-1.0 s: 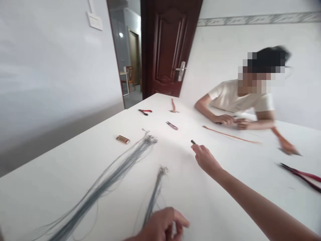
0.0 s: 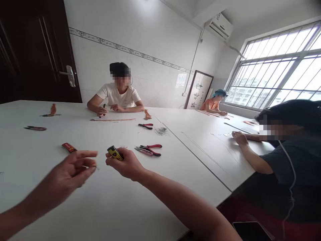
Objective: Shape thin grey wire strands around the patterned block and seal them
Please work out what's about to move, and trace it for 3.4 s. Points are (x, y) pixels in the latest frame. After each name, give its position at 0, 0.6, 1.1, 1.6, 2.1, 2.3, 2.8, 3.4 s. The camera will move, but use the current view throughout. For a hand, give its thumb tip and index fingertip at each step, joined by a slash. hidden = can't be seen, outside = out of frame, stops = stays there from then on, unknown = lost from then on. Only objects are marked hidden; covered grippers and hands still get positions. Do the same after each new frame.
yellow and black lighter: (116, 154) (127, 165) (128, 161) (130, 163) (127, 167) (126, 170) stops
thin grey wire strand: hidden (98, 203) (91, 215) (96, 207) (97, 202) (99, 206) (97, 213) (98, 211)
left hand: (101, 166)/(101, 152) (112, 166)/(110, 162) (113, 169)/(112, 163) (109, 162)/(110, 157) (110, 163)/(110, 157) (113, 165)/(115, 158) stops
right hand: (106, 165)/(108, 163) (119, 168)/(121, 162) (119, 165)/(123, 162) (130, 152)/(126, 169) (126, 158)/(124, 175) (124, 161)/(124, 178) (123, 165)/(125, 176) (124, 161)/(122, 178)

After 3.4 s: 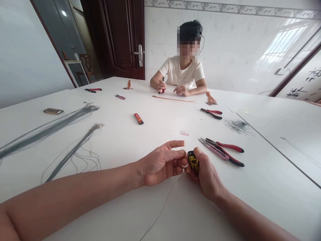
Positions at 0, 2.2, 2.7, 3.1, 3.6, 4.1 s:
yellow and black lighter: (193, 161) (77, 111) (66, 110) stops
red and black lighter: (138, 118) (138, 118) (140, 122) (141, 125) (193, 154) (191, 145)
thin grey wire strand: (166, 199) hidden hidden hidden hidden (158, 182)
right hand: (193, 149)/(189, 168) (62, 112)/(68, 111) (117, 122)/(120, 120) (125, 117)/(127, 114) (185, 144)/(185, 139) (195, 135)/(186, 130)

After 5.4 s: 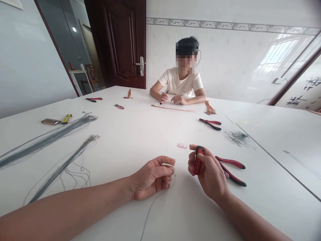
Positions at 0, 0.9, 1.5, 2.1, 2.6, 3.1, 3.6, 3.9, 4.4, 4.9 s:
red and black lighter: (198, 161) (196, 166) (196, 167) (197, 167) (194, 168) (192, 172) (189, 162) (186, 164) (187, 163) (186, 167)
thin grey wire strand: (151, 205) (152, 204) (151, 206) (150, 205) (154, 205) (155, 204) (157, 198) (157, 198) (160, 196) (157, 195)
right hand: (197, 154)/(191, 148) (195, 153)/(185, 156) (192, 157)/(187, 161) (194, 157)/(182, 154) (190, 156)/(182, 150) (186, 157)/(179, 154) (184, 161)/(178, 156) (181, 165)/(177, 158) (182, 161)/(177, 157) (175, 170)/(174, 159)

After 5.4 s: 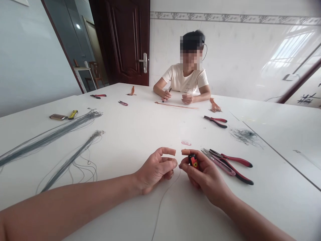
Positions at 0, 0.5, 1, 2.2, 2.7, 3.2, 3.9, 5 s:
red and black lighter: (194, 162) (193, 167) (195, 169) (191, 172) stops
thin grey wire strand: (162, 199) (160, 203) (168, 201) (170, 204) stops
left hand: (178, 163)/(175, 154) (182, 166)/(178, 156) (178, 157)/(175, 148) (182, 161)/(182, 153) (182, 162)/(182, 153) (182, 162)/(182, 153) (183, 161)/(182, 153) (183, 161)/(182, 156)
right hand: (183, 162)/(183, 154) (181, 167)/(183, 156) (193, 154)/(183, 161) (188, 160)/(190, 179) stops

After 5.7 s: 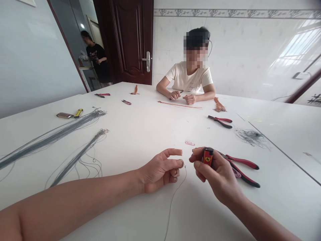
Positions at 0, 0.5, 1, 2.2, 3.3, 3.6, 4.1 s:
red and black lighter: (207, 159) (200, 165) (193, 171) (191, 173) (194, 167) (194, 170) (193, 170)
thin grey wire strand: (172, 199) (179, 182) (182, 182) (160, 204) (165, 201) stops
left hand: (183, 164)/(181, 155) (186, 171)/(178, 158) (187, 172)/(179, 159) (187, 175)/(182, 163) (184, 166)/(178, 155) (186, 169)/(179, 156) (184, 167)/(177, 154)

